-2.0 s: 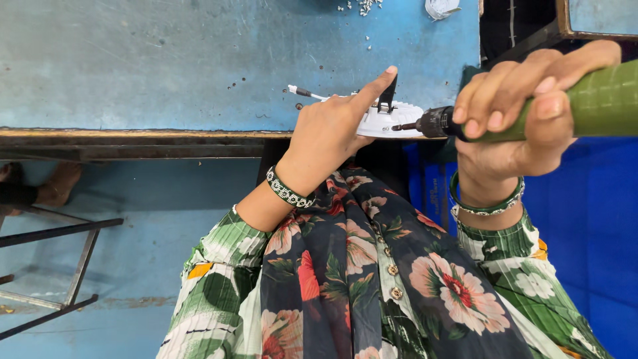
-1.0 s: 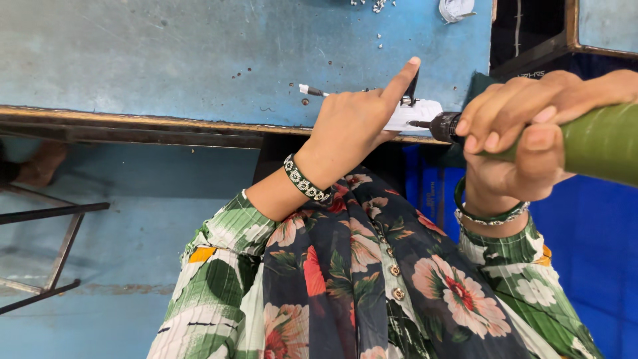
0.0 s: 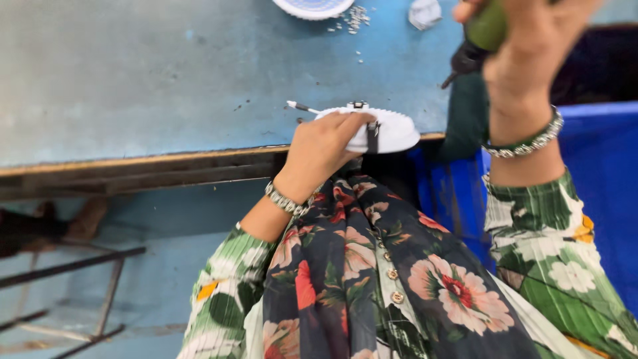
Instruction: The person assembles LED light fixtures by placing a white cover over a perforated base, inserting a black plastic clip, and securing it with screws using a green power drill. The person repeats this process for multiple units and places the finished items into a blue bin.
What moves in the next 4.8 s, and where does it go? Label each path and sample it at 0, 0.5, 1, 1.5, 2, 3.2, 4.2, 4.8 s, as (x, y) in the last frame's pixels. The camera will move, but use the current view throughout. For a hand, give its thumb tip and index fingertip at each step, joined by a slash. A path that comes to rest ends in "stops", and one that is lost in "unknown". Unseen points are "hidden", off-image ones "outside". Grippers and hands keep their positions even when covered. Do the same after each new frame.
green electric screwdriver: (484, 32) (422, 49) (368, 64) (321, 77) stops
round white light fixture with black clips: (371, 130) (439, 182) (539, 202) (512, 266) (483, 264) hidden hidden hidden
left hand: (364, 147)/(372, 112) (422, 184)/(415, 152) (499, 202)/(495, 187) (477, 235)/(510, 202) (473, 231)/(513, 198) (360, 143)/(366, 128) outside (103, 5)/(48, 10)
right hand: outside (476, 212)/(477, 184) (563, 232)/(540, 220) (516, 268)/(514, 275) (490, 261)/(488, 265) (519, 158)/(514, 154) (358, 133)/(364, 142) (372, 151)/(376, 159)

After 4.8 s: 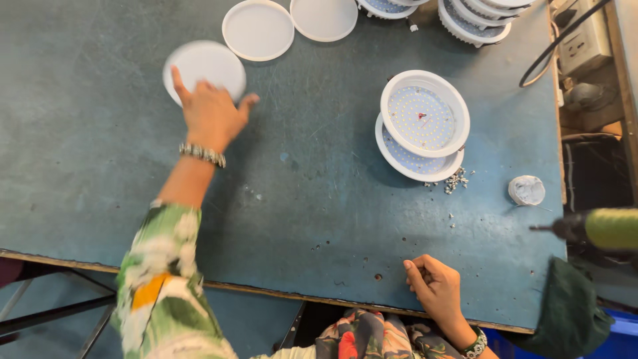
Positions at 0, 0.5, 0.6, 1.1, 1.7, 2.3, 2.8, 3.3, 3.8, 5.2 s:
round white cover: (204, 74) (373, 258) (374, 258) (383, 243) (402, 229) (402, 229) (402, 229) (402, 229) (402, 229) (384, 235)
round white cover: (258, 30) (258, 30) (279, 36) (294, 133) (321, 161) stops
round white cover: (324, 15) (336, 24) (341, 23) (362, 130) (369, 158) stops
white round LED base: (425, 113) (425, 113) (425, 113) (425, 113) (430, 122) (423, 184) (448, 212) (478, 246) (477, 267) (488, 249)
left hand: (254, 98)/(220, 91) (331, 56)/(315, 23) (336, 56)/(319, 35) (334, 147)/(323, 143) (421, 140)/(425, 138) (383, 189)/(380, 186) (531, 301)/(551, 302) (532, 293)/(531, 290) (397, 258)/(411, 235) (363, 257)/(357, 200)
right hand: (406, 262)/(408, 270) (410, 261)/(414, 266) (403, 267)/(415, 267) (397, 248)/(411, 251) (397, 243)/(400, 231) (450, 246)/(445, 248) (485, 309)/(477, 311) (453, 315)/(447, 316) (478, 281)/(495, 269) (499, 302)/(510, 290)

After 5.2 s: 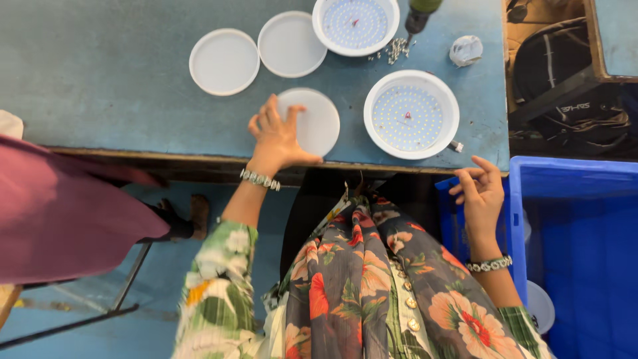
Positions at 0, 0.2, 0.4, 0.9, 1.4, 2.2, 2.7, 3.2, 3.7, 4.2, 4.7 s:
round white cover: (305, 124) (329, 122) (367, 144) (407, 158) (414, 143) (437, 139) (416, 144) (423, 128) (421, 106) stops
left hand: (319, 161)/(300, 102) (327, 163)/(315, 103) (321, 175)/(352, 130) (359, 188)/(363, 133) (385, 177)/(368, 128) (375, 149)/(372, 127) (382, 167)/(381, 125) (382, 150)/(380, 109) (384, 135)/(389, 96) (389, 117)/(392, 88) (392, 106)/(393, 81)
right hand: (461, 171)/(473, 157) (447, 166)/(450, 154) (439, 161)/(436, 140) (448, 153)/(420, 137) (432, 165)/(447, 127) (491, 147)/(462, 127) (467, 149)/(449, 133) (458, 157)/(458, 114) (426, 154)/(452, 104) (424, 147)/(451, 114) (429, 144)/(449, 120)

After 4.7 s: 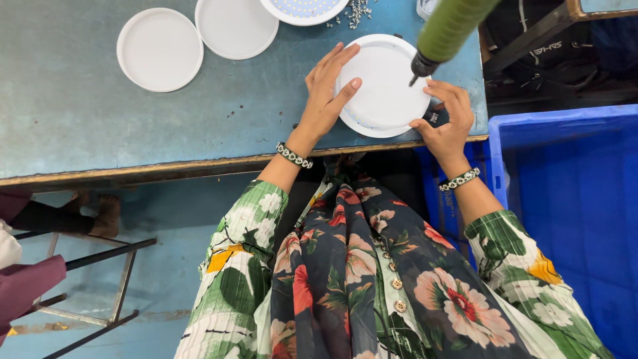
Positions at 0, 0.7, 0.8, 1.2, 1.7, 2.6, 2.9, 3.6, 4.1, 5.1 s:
round white cover: (384, 86) (389, 85) (384, 83) (385, 84) (385, 83) (388, 86) (388, 84) (373, 96) (395, 94) (388, 116)
white round LED base: (384, 88) (384, 88) (384, 88) (384, 88) (384, 88) (384, 88) (393, 87) (382, 82) (404, 86) (393, 97)
left hand: (359, 83)/(357, 50) (363, 85)/(360, 50) (361, 90)/(358, 51) (360, 98)/(357, 63) (361, 95)/(357, 62) (362, 96)/(356, 59) (354, 83)/(337, 73) (338, 99)/(329, 78) (390, 98)/(397, 56) (387, 120)/(398, 73)
right hand: (404, 121)/(426, 89) (419, 114)/(431, 86) (415, 115)/(428, 86) (405, 117)/(422, 87) (407, 115)/(424, 84) (418, 108)/(427, 88) (421, 90)/(431, 76) (406, 99)/(412, 70) (405, 101)/(412, 70) (394, 98)/(406, 88)

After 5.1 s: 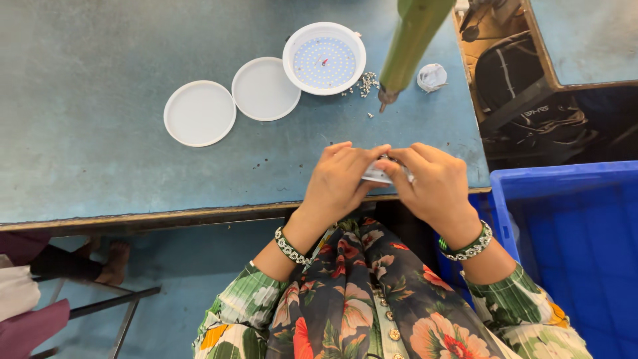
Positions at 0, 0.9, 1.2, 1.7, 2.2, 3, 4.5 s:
round white cover: (379, 177) (382, 186) (383, 188) (377, 199) (375, 220) (373, 214) (368, 207)
white round LED base: (379, 169) (378, 171) (380, 173) (370, 180) (367, 195) (363, 191) (359, 187)
left hand: (378, 181)/(385, 143) (373, 181)/(389, 148) (373, 182)/(390, 152) (366, 198)/(387, 156) (367, 217)/(373, 166) (363, 214)/(371, 160) (370, 198)/(371, 150)
right hand: (383, 163)/(393, 155) (390, 150)/(403, 162) (390, 153)/(402, 163) (384, 171)/(390, 169) (403, 111)/(401, 113) (390, 110)/(391, 111) (372, 205)/(373, 194)

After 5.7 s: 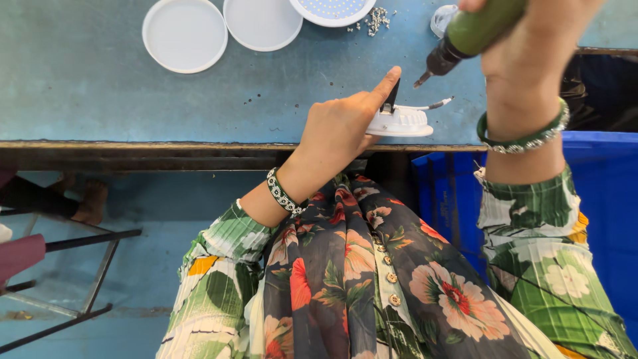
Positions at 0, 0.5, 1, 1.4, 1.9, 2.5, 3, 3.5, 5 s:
green electric screwdriver: (478, 30) (512, 72) (500, 78) (495, 94) (513, 88) (518, 29) hidden hidden hidden
round white cover: (389, 133) (386, 128) (387, 129) (389, 126) (391, 121) (385, 120) (381, 126) (374, 122) (381, 103)
white round LED base: (387, 121) (384, 118) (386, 118) (388, 115) (391, 111) (382, 109) (378, 116) (370, 112) (379, 92)
left hand: (374, 136)/(395, 66) (383, 131)/(394, 60) (380, 129)/(395, 59) (383, 129)/(397, 56) (385, 126)/(399, 52) (371, 127)/(375, 87) (359, 135)/(362, 101) (355, 132)/(355, 97) (386, 119)/(391, 67)
right hand: outside (557, 54)/(541, 28) (534, 56)/(529, 30) (514, 81)/(526, 53) (484, 72)/(513, 51) (571, 84)/(548, 103) outside/(458, 345) (441, 355)/(419, 340) (383, 107)/(389, 81)

